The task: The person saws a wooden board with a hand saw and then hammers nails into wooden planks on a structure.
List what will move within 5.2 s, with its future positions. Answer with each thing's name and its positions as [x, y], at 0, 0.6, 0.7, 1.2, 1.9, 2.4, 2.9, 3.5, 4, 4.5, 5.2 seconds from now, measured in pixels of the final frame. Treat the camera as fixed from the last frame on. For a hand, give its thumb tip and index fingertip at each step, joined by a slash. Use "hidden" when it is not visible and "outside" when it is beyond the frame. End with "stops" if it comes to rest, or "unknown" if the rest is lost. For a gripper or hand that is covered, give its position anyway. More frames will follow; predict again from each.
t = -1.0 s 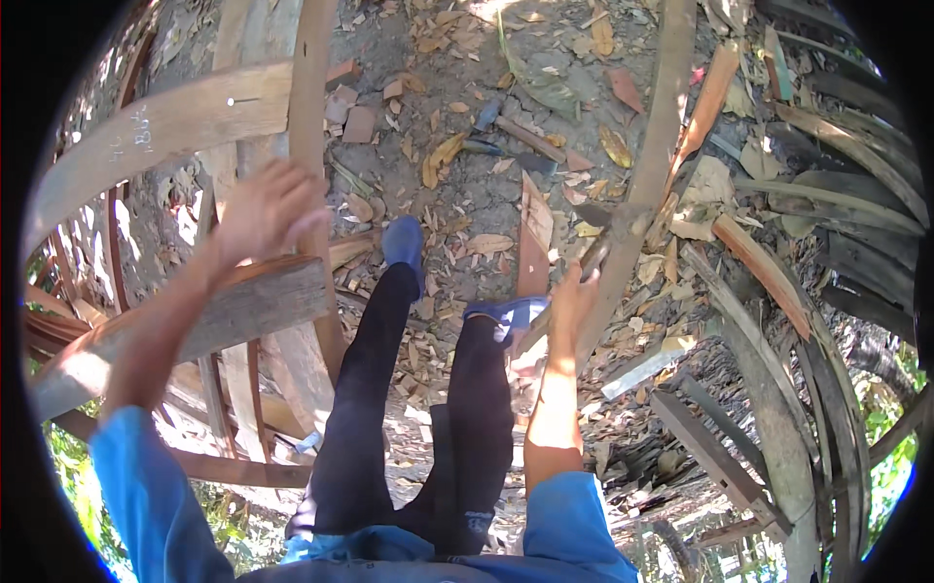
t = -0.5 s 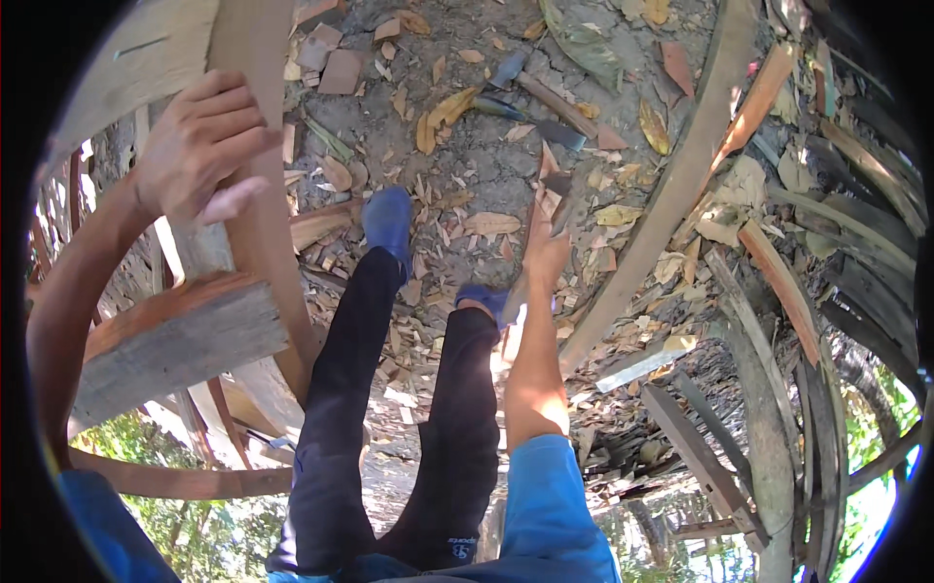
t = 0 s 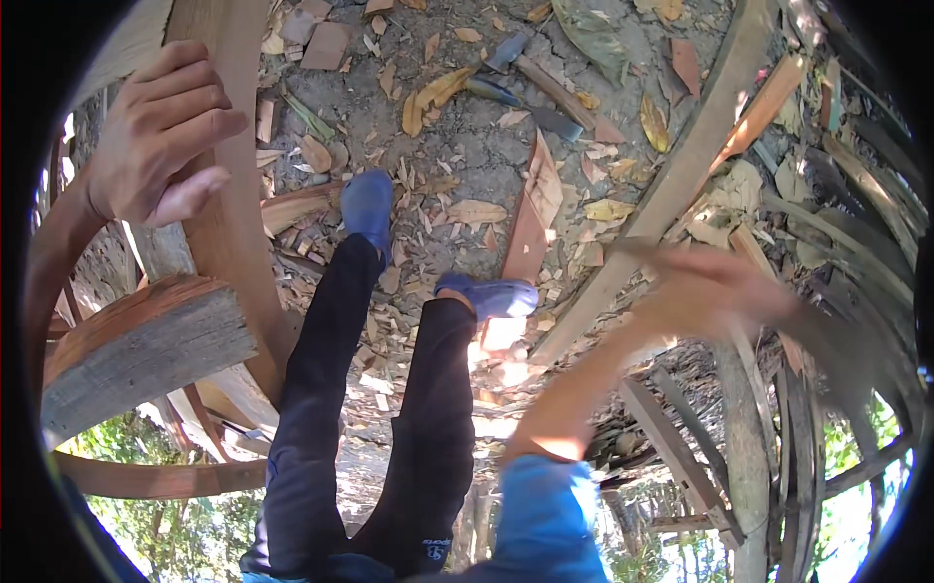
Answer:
wooden-handled hammer: [759, 291] [827, 330] [567, 234] [856, 340] [867, 370] [561, 235] [682, 261] [828, 384] [802, 370] [720, 271] [768, 343]
left hand: [216, 170]/[223, 115] [228, 159]/[241, 103] [239, 149]/[253, 85] [214, 160]/[231, 100] [209, 159]/[225, 95] [238, 143]/[252, 88] [202, 172]/[214, 113] [202, 159]/[215, 94] [201, 160]/[213, 98] [231, 154]/[242, 99] [200, 159]/[214, 95]
right hand: [755, 291]/[748, 258] [843, 342]/[830, 296] [595, 224]/[616, 230] [865, 374]/[847, 311] [894, 419]/[875, 353] [557, 225]/[562, 231] [694, 286]/[691, 269] [823, 391]/[810, 346] [805, 346]/[776, 323] [722, 285]/[706, 283] [762, 317]/[745, 301]

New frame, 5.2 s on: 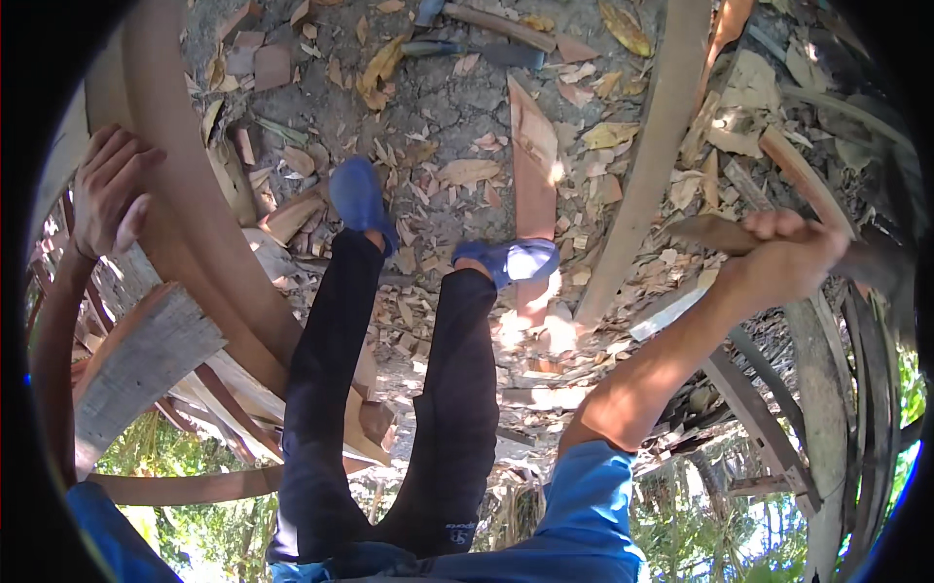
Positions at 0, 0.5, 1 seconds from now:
wooden-handled hammer: [825, 251] [583, 201] [537, 179]
left hand: [146, 196]/[148, 147] [152, 187]/[156, 137] [160, 169]/[168, 117]
right hand: [808, 215]/[783, 198] [601, 185]/[578, 213] [586, 168]/[585, 183]

